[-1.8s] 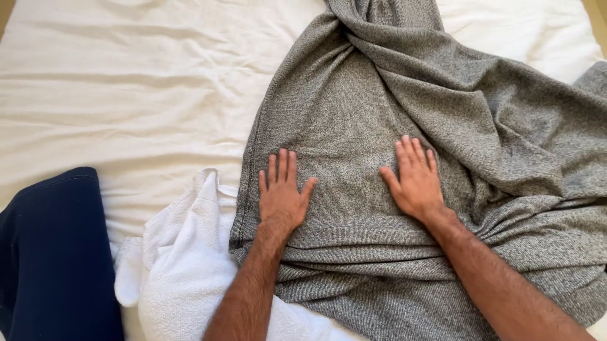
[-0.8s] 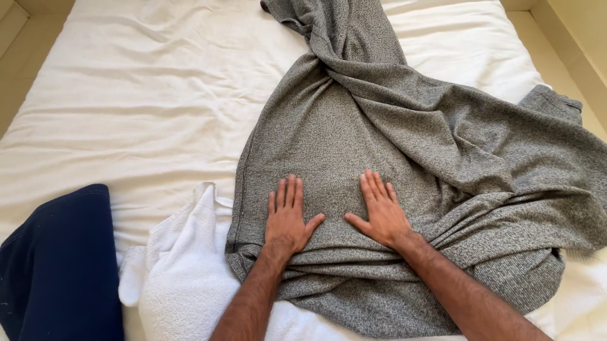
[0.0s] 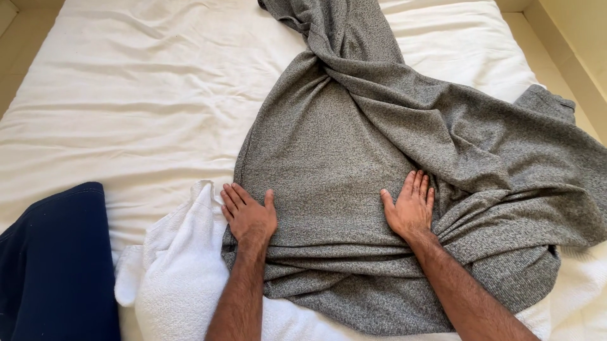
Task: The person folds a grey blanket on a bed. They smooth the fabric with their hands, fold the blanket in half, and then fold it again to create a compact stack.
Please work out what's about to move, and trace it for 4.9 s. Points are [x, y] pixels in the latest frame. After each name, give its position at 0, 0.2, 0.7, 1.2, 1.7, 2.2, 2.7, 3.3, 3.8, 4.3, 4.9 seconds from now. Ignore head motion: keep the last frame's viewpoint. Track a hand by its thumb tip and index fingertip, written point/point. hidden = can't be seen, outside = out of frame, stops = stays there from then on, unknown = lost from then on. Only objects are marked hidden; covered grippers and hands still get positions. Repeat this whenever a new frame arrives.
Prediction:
grey blanket: [391, 173] [392, 172] [396, 175] [395, 173] [399, 166] [406, 173] [408, 170] [400, 169] [397, 171] [401, 167] [411, 169]
left hand: [270, 191]/[232, 185] [285, 191]/[250, 177] [288, 183]/[263, 167] [277, 184]/[247, 170] [273, 185]/[243, 169] [260, 182]/[229, 170] [230, 176]/[220, 170] [208, 224]/[207, 225] [270, 201]/[252, 198] [323, 235]/[283, 178] [315, 239]/[281, 183]
right hand: [384, 191]/[417, 171] [383, 193]/[414, 172] [380, 199]/[391, 166] [401, 172]/[420, 144] [467, 122]/[512, 101] [435, 161]/[436, 146] [428, 153]/[429, 149] [429, 220]/[425, 213] [396, 222]/[402, 218] [397, 155]/[391, 139] [541, 112]/[538, 98]

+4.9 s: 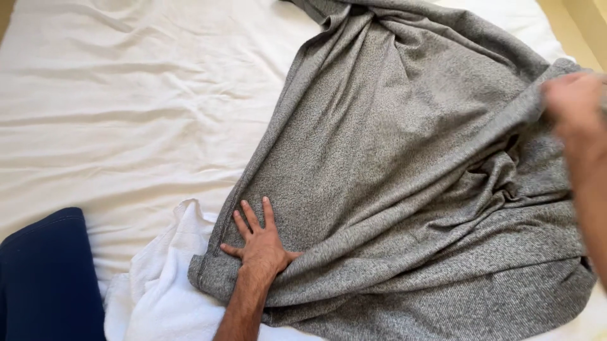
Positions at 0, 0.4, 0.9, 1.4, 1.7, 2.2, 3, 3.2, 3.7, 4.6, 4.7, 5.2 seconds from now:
grey blanket: [403, 170] [394, 170] [397, 175] [394, 165] [401, 147] [401, 133] [390, 131] [390, 136] [398, 163] [396, 174] [398, 173] [395, 166]
left hand: [305, 257]/[263, 199] [304, 255]/[272, 201] [307, 264]/[272, 206] [266, 191]/[256, 184] [242, 124]/[237, 124] [269, 86]/[260, 93] [219, 81]/[206, 85] [227, 108]/[220, 124] [202, 166]/[187, 167] [201, 225]/[191, 222] [220, 223]/[190, 202] [314, 222]/[284, 181]
right hand: [540, 93]/[536, 77] [430, 177]/[417, 161] [454, 206]/[464, 191] [375, 198]/[374, 182] [348, 232]/[333, 221] [347, 248]/[330, 241] [343, 256]/[331, 253] [349, 249]/[335, 244] [360, 266]/[357, 257] [370, 241]/[380, 237] [372, 248]/[381, 245] [358, 195]/[359, 170]

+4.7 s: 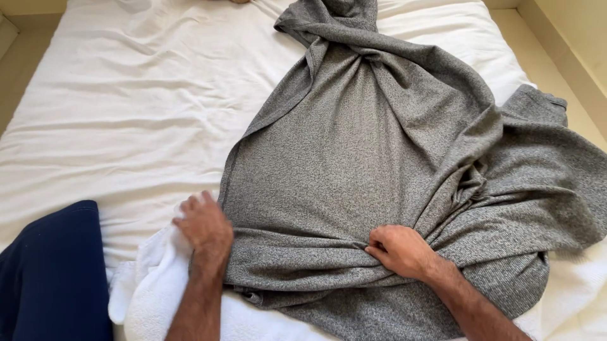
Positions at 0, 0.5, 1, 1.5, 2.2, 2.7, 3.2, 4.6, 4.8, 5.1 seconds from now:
left hand: [228, 221]/[203, 200] [315, 224]/[290, 186] [273, 203]/[242, 189] [272, 200]/[238, 187] [290, 205]/[261, 186] [316, 218]/[296, 191] [307, 214]/[286, 191] [265, 192]/[235, 186] [271, 198]/[243, 185] [264, 200]/[237, 187]
right hand: [368, 250]/[377, 248] [357, 200]/[359, 178] [387, 185]/[413, 164] [389, 187]/[418, 161] [379, 199]/[398, 173] [351, 224]/[355, 189] [364, 216]/[378, 188] [413, 173]/[432, 153] [433, 179]/[441, 158] [456, 178]/[464, 159]

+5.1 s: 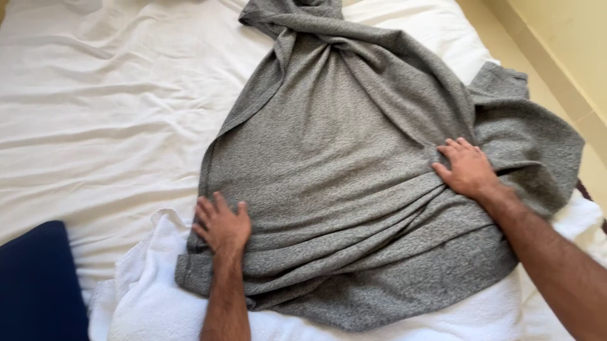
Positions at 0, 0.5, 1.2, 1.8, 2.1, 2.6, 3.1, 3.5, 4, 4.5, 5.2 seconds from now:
left hand: [244, 204]/[214, 193] [197, 200]/[189, 206] [160, 229]/[151, 244] [221, 217]/[214, 206] [310, 228]/[293, 193] [270, 197]/[251, 183] [227, 167]/[198, 157] [280, 194]/[262, 170] [275, 206]/[252, 185] [240, 200]/[208, 192] [323, 216]/[314, 187]
right hand: [431, 166]/[437, 147] [411, 168]/[408, 161] [461, 149]/[460, 144] [437, 206]/[447, 205] [369, 190]/[367, 178] [360, 194]/[370, 161] [359, 196]/[370, 163] [347, 192]/[357, 160] [346, 202]/[352, 173] [368, 188]/[392, 164] [334, 216]/[327, 181]

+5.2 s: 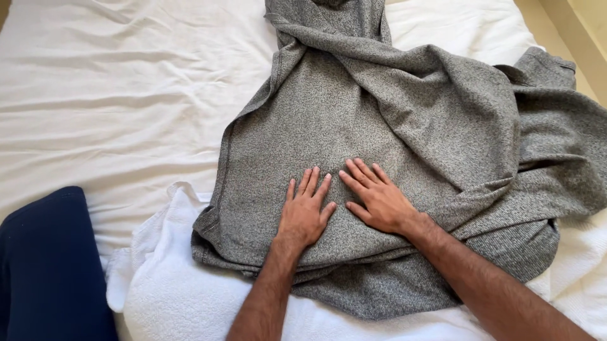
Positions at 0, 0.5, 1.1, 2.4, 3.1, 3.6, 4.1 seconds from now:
left hand: [335, 204]/[328, 174] [282, 175]/[257, 158] [341, 201]/[335, 170] [275, 188]/[240, 173] [289, 197]/[259, 175] [292, 200]/[261, 180] [295, 198]/[262, 178]
right hand: [347, 205]/[342, 169] [372, 173]/[389, 144] [346, 195]/[347, 161] [379, 181]/[408, 157] [356, 198]/[373, 171] [358, 201]/[377, 174] [361, 203]/[377, 174]

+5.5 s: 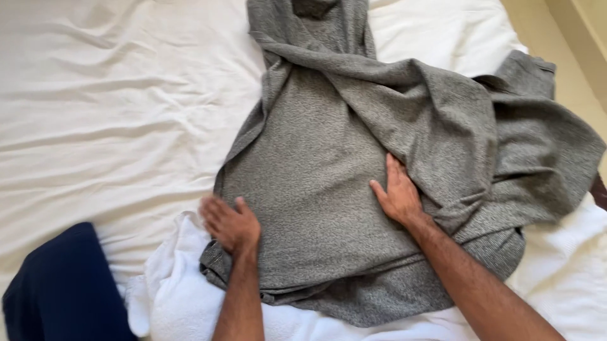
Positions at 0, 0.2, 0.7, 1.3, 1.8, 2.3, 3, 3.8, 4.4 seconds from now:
left hand: [241, 200]/[210, 196] [253, 198]/[217, 192] [280, 211]/[254, 195] [253, 214]/[216, 212] [319, 229]/[299, 204] [298, 225]/[266, 200] [305, 224]/[287, 197] [281, 208]/[249, 193] [274, 206]/[248, 188]
right hand: [373, 181]/[394, 151] [362, 195]/[382, 163] [351, 220]/[363, 188] [365, 211]/[394, 186] [349, 227]/[359, 199] [356, 222]/[379, 193] [350, 225]/[361, 196] [348, 223]/[364, 194] [348, 220]/[367, 188]

